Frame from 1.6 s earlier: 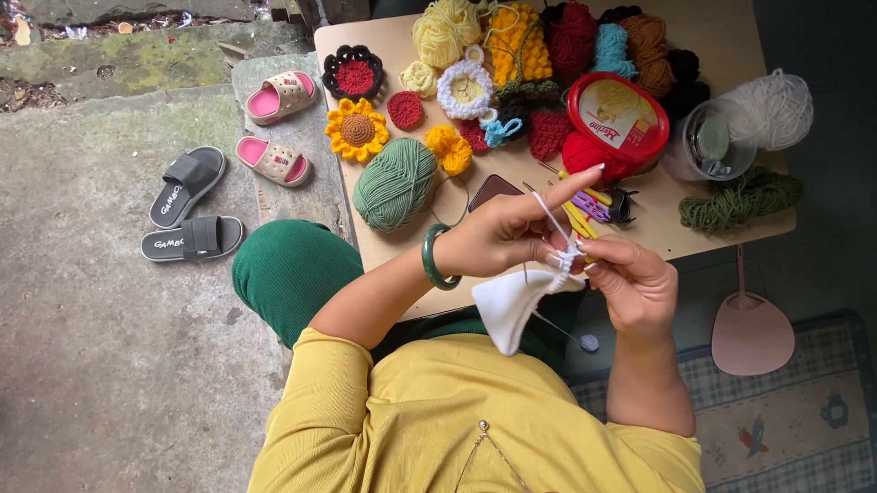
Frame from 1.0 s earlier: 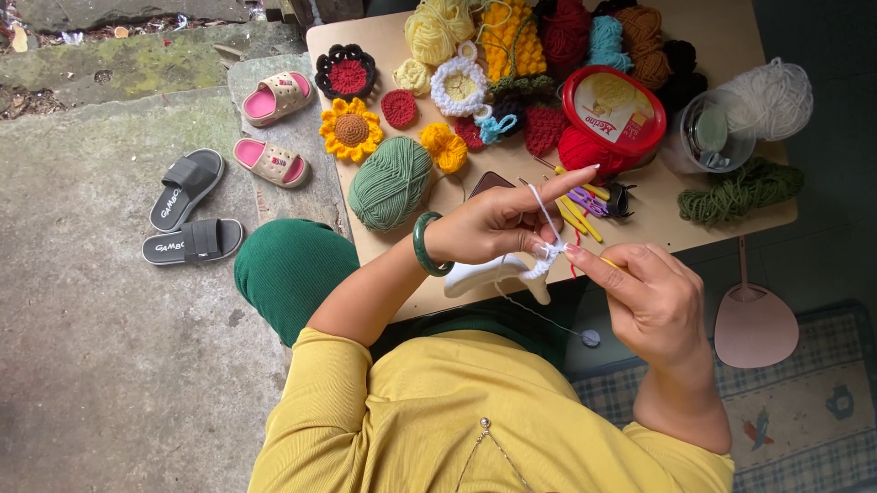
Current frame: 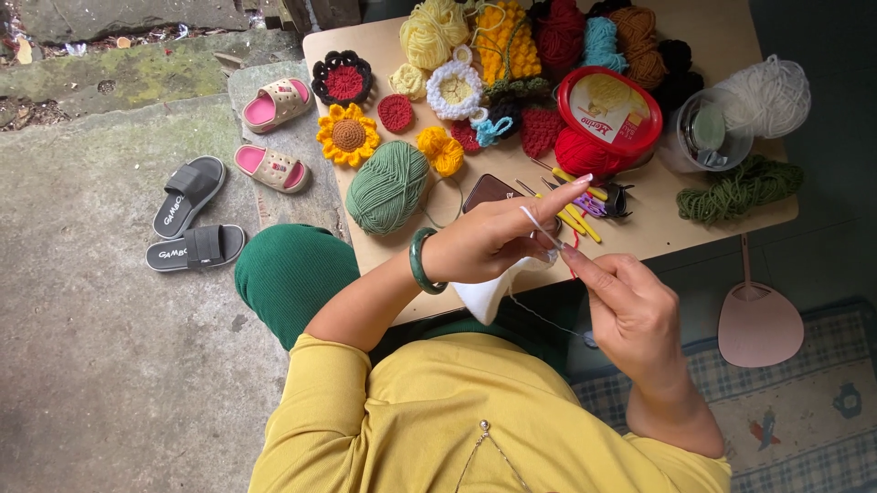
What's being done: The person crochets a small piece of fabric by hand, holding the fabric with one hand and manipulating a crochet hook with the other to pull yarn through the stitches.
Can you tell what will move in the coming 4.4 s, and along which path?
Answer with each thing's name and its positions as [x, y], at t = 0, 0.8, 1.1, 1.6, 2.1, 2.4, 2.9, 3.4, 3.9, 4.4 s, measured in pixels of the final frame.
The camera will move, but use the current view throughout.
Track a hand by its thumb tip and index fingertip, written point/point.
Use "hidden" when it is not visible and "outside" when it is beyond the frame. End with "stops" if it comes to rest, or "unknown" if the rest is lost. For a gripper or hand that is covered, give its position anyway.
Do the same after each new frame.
white crocheted fabric piece: [491, 290] [532, 276] [533, 281] [500, 291] [514, 295] [527, 290] [507, 295] [498, 299] [493, 297] [513, 293]
yellow-handled crochet hook: [581, 260] [572, 254] [587, 259] [593, 266] [569, 256] [582, 254] [599, 262] [600, 269] [600, 273] [589, 269]
left hand: [551, 253]/[578, 183] [556, 237]/[550, 149] [556, 253]/[552, 143] [549, 254]/[559, 156] [546, 259]/[541, 241] [557, 257]/[571, 173] [546, 255]/[574, 177] stops
right hand: [588, 275]/[562, 255] [577, 258]/[579, 227] [574, 257]/[581, 244] [585, 269]/[581, 262] [573, 259]/[573, 247] [579, 259]/[596, 247] [589, 258]/[592, 255] [598, 268]/[599, 261] [595, 273]/[598, 265] [585, 275]/[574, 255]

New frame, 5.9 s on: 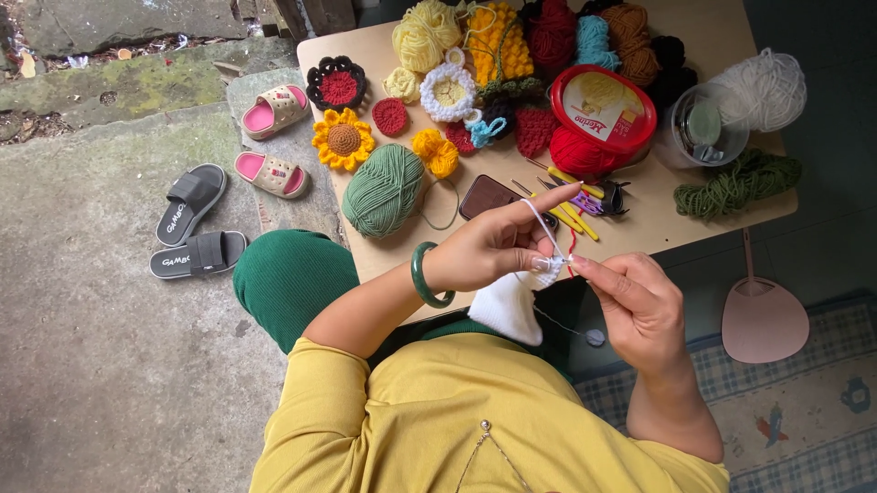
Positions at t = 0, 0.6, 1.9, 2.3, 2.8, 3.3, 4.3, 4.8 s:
white crocheted fabric piece: [510, 303] [500, 299] [515, 287] [524, 291] [537, 279] [510, 293] [535, 295] [500, 297]
yellow-handled crochet hook: [586, 270] [607, 280] [579, 265] [576, 268] [575, 261] [600, 266] stops
left hand: [548, 267]/[570, 184] [546, 267]/[572, 186] [552, 259]/[570, 179] [555, 257]/[570, 179] [558, 259]/[550, 156] [549, 260]/[554, 158] [561, 260]/[574, 182] [544, 257]/[570, 180]
right hand: [590, 277]/[573, 262] [608, 282]/[570, 270] [575, 273]/[562, 256] [571, 277]/[564, 255] [572, 266]/[581, 242] [583, 261]/[578, 256] [579, 261]/[598, 252] [591, 264]/[593, 259]

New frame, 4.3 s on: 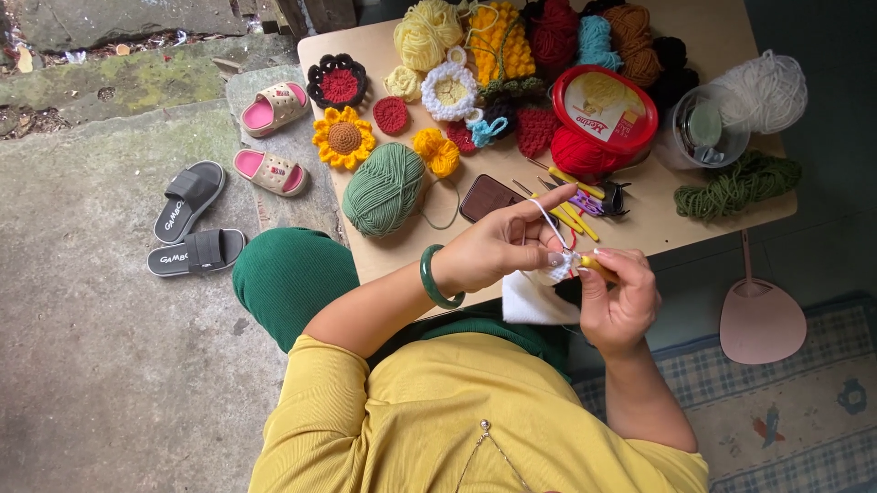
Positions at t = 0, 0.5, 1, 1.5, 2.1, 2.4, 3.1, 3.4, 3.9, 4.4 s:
white crocheted fabric piece: [534, 296] [499, 298] [495, 302] [506, 298] [492, 295] [510, 291] [512, 290] [514, 292] [527, 289] [509, 288]
yellow-handled crochet hook: [591, 264] [597, 267] [599, 270] [582, 273] [605, 277] [605, 278] [577, 265] [576, 266] [571, 260] [601, 272]
left hand: [560, 261]/[573, 183] [543, 258]/[569, 182] [541, 263]/[572, 188] [547, 271]/[569, 185] [542, 266]/[562, 184] [547, 262]/[566, 181] [551, 260]/[563, 178] [551, 263]/[562, 182] [554, 263]/[549, 167] [544, 268]/[553, 173]
right hand: [578, 263]/[597, 253] [590, 265]/[592, 260] [597, 268]/[596, 263] [587, 280]/[577, 253] [601, 279]/[567, 267] [602, 282]/[567, 269] [574, 279]/[561, 259] [573, 273]/[560, 254] [571, 266]/[573, 253] [584, 266]/[573, 263]

